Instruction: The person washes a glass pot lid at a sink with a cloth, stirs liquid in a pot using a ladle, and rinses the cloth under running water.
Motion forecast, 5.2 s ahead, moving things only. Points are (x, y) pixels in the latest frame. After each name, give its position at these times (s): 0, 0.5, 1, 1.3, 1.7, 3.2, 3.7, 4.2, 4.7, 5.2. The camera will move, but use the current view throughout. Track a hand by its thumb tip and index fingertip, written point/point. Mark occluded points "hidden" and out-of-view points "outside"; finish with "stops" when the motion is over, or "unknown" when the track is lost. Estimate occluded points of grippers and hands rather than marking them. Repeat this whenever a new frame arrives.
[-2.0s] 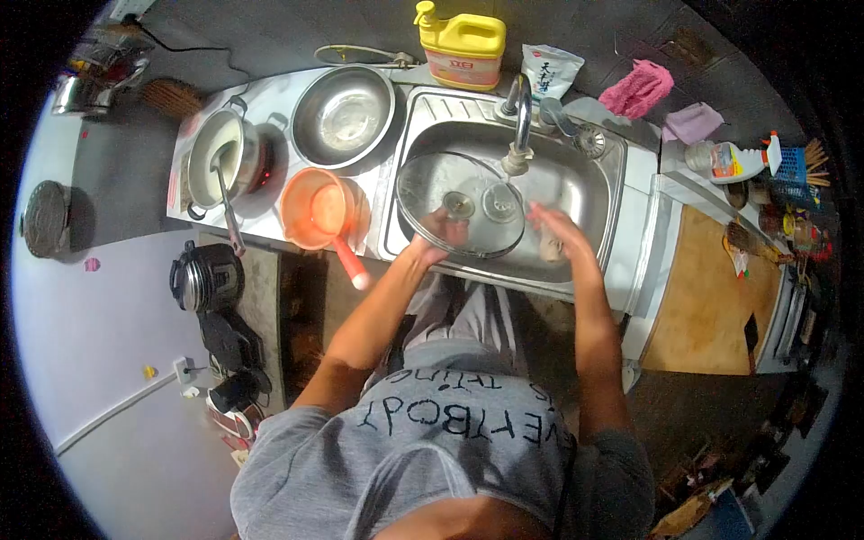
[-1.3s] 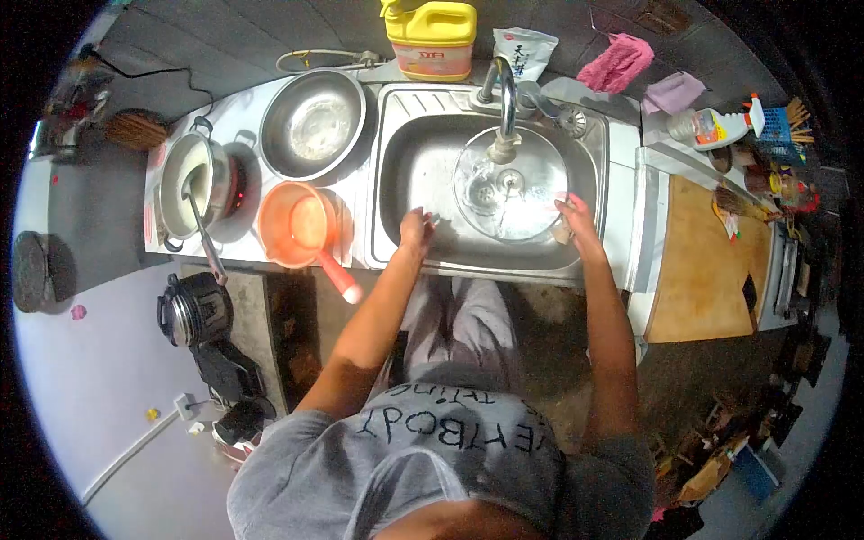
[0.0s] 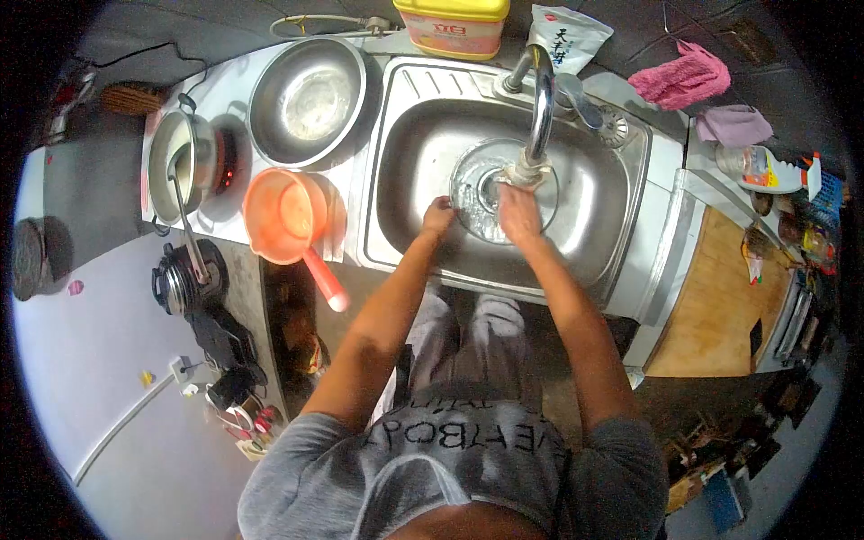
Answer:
glass pot lid: (504, 190) (504, 190) (502, 191) (504, 188) (500, 188) (501, 190) (507, 195) (528, 198) (508, 195) (507, 188)
beige dishcloth: (513, 186) (502, 153) (535, 222) (503, 154) (547, 171) (547, 172) (534, 221) (566, 177) (476, 162) (503, 169)
left hand: (457, 210)/(450, 201) (456, 199)/(452, 187) (452, 198)/(445, 191) (455, 206)/(450, 196) (455, 209)/(447, 202) (458, 207)/(449, 199) (462, 205)/(446, 191) (501, 213)/(497, 196) (475, 192)/(474, 170) (488, 202)/(489, 186)
right hand: (504, 203)/(503, 188) (496, 165)/(499, 145) (522, 237)/(517, 216) (494, 173)/(501, 151) (513, 184)/(527, 163) (533, 182)/(521, 163) (534, 249)/(520, 226) (555, 192)/(559, 173) (465, 182)/(475, 156) (492, 173)/(507, 154)

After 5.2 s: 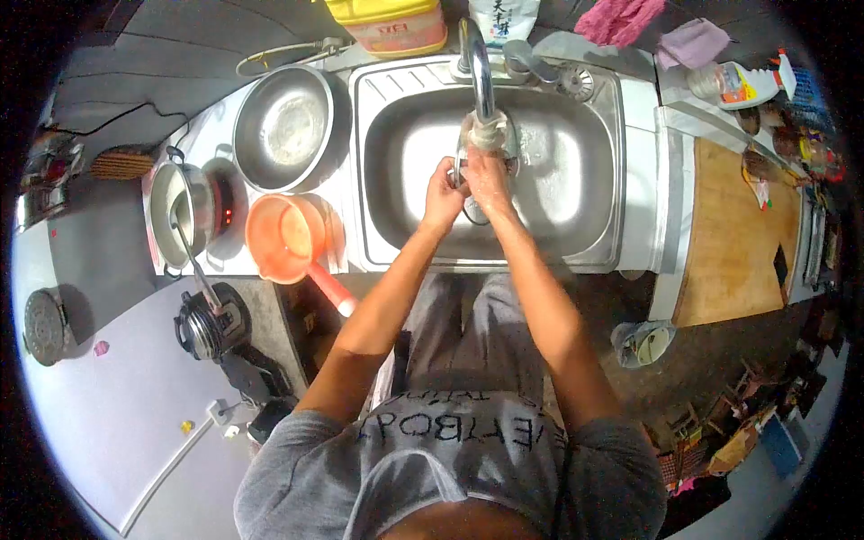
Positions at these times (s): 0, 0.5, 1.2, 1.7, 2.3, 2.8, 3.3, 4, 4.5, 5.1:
glass pot lid: (486, 165) (482, 161) (478, 170) (477, 165) (482, 166) (476, 166) (493, 185) (492, 171) stops
beige dishcloth: (475, 146) (534, 182) (451, 155) (510, 144) (522, 189) (445, 149) (476, 147) (499, 129) (495, 123) (502, 130)
left hand: (471, 182)/(468, 167) (442, 169)/(403, 149) (448, 186)/(442, 163) (455, 190)/(440, 158) (462, 184)/(443, 159) (447, 185)/(437, 157) (457, 187)/(463, 158) (469, 202)/(442, 186) (449, 192)/(432, 160) (451, 179)/(431, 174)
right hand: (465, 151)/(477, 132) (541, 163)/(543, 156) (441, 177)/(439, 156) (484, 148)/(497, 126) (501, 183)/(517, 169) (449, 170)/(434, 157) (475, 165)/(463, 146) (479, 147)/(498, 121) (489, 150)/(480, 129) (493, 154)/(496, 133)

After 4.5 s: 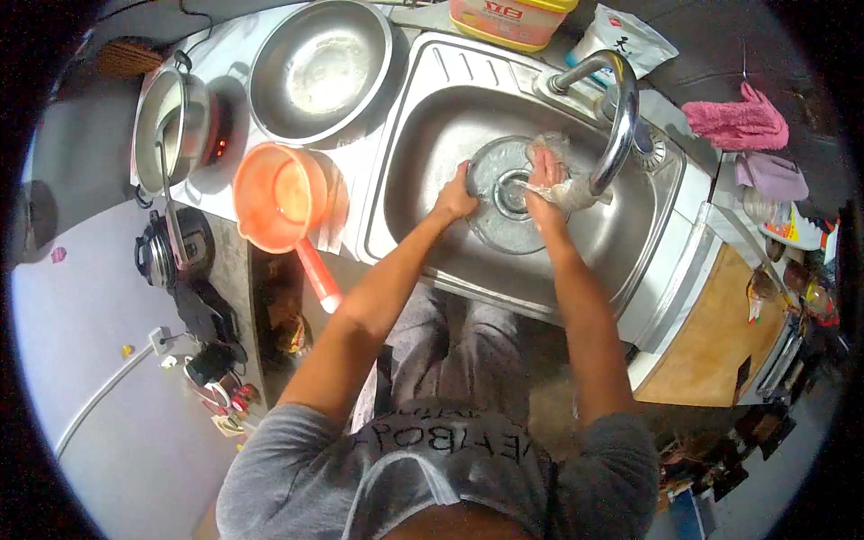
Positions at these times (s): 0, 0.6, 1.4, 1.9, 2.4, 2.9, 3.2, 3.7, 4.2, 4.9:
glass pot lid: (517, 194) (519, 194) (514, 195) (519, 198) (514, 196) (521, 195) (523, 199) (512, 203) (517, 213) (504, 223)
beige dishcloth: (549, 151) (552, 161) (547, 151) (491, 174) (547, 201) (552, 200) (531, 195) (512, 200) (538, 202) (528, 203)
left hand: (471, 201)/(465, 160) (478, 188)/(457, 174) (473, 208)/(459, 190) (473, 200)/(461, 179) (471, 205)/(464, 188) (482, 199)/(474, 190) (496, 209)/(490, 198) (490, 227)/(484, 220) (478, 245)/(487, 218) (488, 243)/(490, 210)
right hand: (531, 176)/(531, 151) (534, 181)/(544, 161) (530, 177)/(531, 153) (491, 190)/(479, 170) (541, 216)/(528, 194) (546, 194)/(547, 179) (555, 192)/(557, 172) (528, 196)/(519, 190) (555, 169)/(556, 164) (548, 179)/(538, 173)

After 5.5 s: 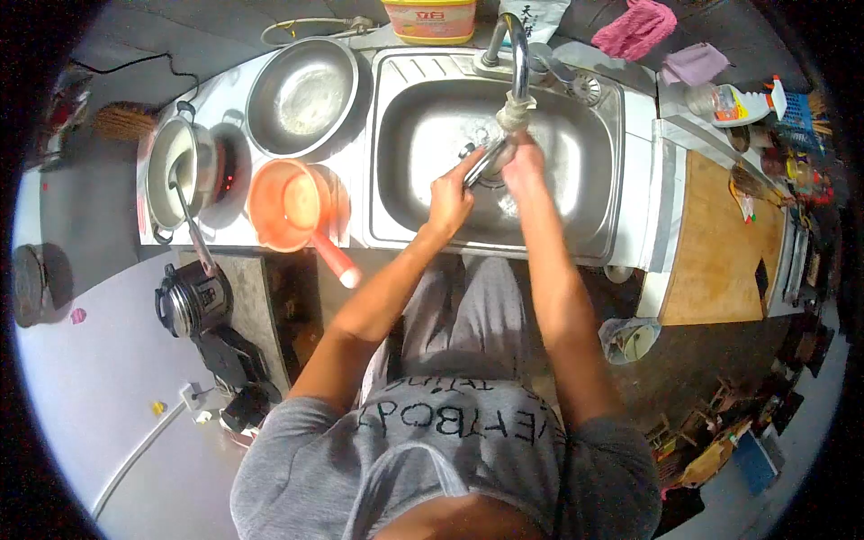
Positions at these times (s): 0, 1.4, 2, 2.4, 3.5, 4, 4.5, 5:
beige dishcloth: (504, 159) (492, 142) (487, 141) (491, 140) (493, 141) (493, 153) (472, 153) (510, 161)
left hand: (464, 184)/(480, 151) (454, 206)/(466, 166) (466, 178)/(473, 146) (467, 169)/(477, 140) (456, 189)/(469, 158) (464, 189)/(478, 152) (484, 166)/(481, 146) (463, 198)/(480, 161)
right hand: (519, 129)/(510, 129) (490, 136)/(486, 144) (499, 125)/(492, 128) (496, 126)/(494, 128) (491, 132)/(491, 142) (501, 125)/(497, 129) (478, 150)/(479, 145) (524, 124)/(514, 131)

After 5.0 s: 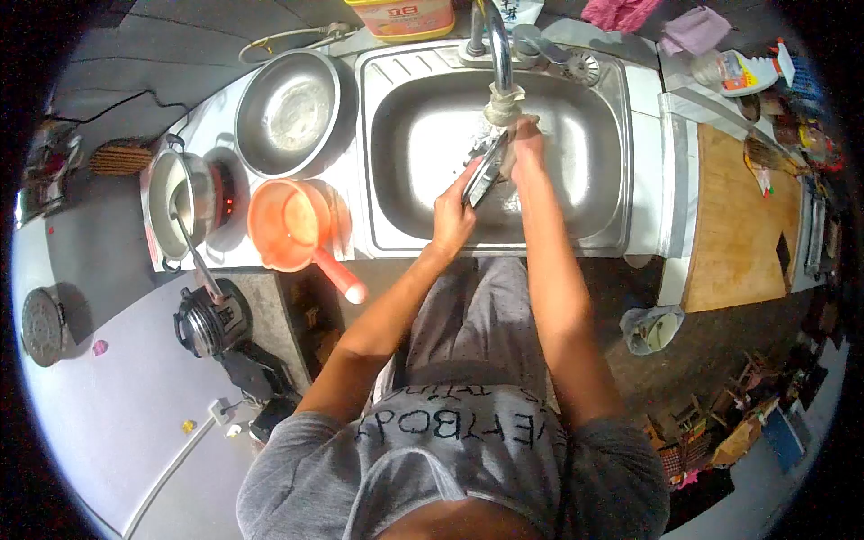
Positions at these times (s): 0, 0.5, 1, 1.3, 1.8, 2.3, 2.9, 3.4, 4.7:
glass pot lid: (490, 163) (490, 169) (483, 161) (489, 157) (481, 165) (483, 152) (500, 136) (479, 156) (485, 157)
beige dishcloth: (509, 155) (511, 154) (499, 141) (479, 147) (495, 148) (499, 135) (473, 148) (484, 134) (503, 133)
left hand: (463, 201)/(475, 160) (458, 211)/(472, 168) (459, 189)/(469, 154) (455, 196)/(468, 157) (465, 192)/(476, 150) (462, 177)/(472, 143) (476, 165)/(473, 144) (469, 173)/(471, 144) (463, 182)/(470, 141)
right hand: (520, 114)/(511, 123) (528, 118)/(511, 125) (501, 108)/(496, 113) (486, 129)/(487, 128) (505, 113)/(496, 121) (500, 107)/(502, 112) (476, 144)/(480, 140) (485, 122)/(489, 119) (498, 107)/(495, 108)

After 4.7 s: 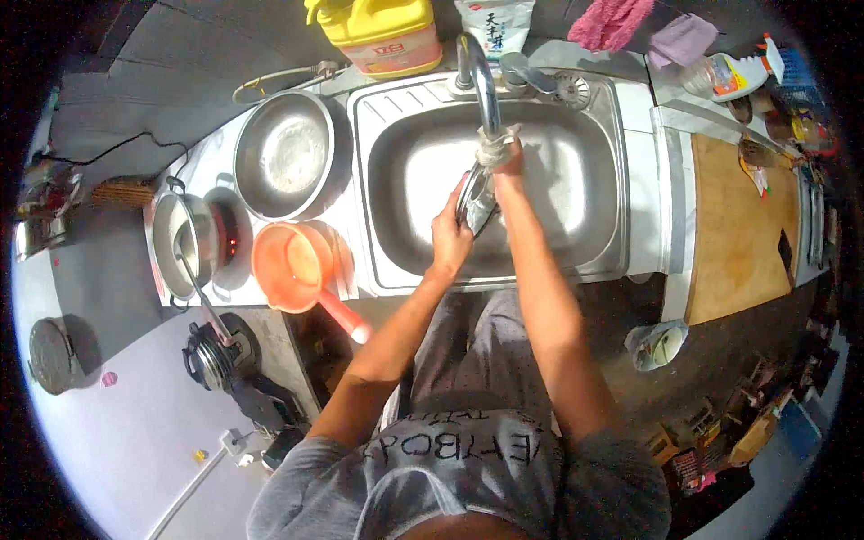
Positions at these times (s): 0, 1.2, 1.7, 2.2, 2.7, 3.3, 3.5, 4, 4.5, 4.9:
glass pot lid: (479, 193) (489, 196) (502, 169) (492, 180) (490, 189) (484, 192) (479, 196) (491, 175) (491, 188) (490, 190)
beige dishcloth: (497, 165) (511, 153) (475, 170) (489, 166) (510, 150) (509, 150) (508, 153) (471, 178) (509, 150) (506, 158)
left hand: (459, 220)/(464, 179) (459, 237)/(470, 195) (481, 199)/(474, 175) (469, 210)/(471, 180) (460, 219)/(473, 179) (454, 225)/(466, 185) (457, 228)/(466, 188) (464, 196)/(468, 163) (464, 217)/(478, 176) (456, 227)/(472, 189)
right hand: (490, 139)/(488, 139) (522, 132)/(504, 139) (476, 169)/(483, 167) (495, 153)/(493, 153) (523, 126)/(512, 138) (521, 133)/(512, 143) (515, 139)/(501, 146) (479, 164)/(479, 159) (518, 129)/(510, 138) (503, 152)/(502, 152)

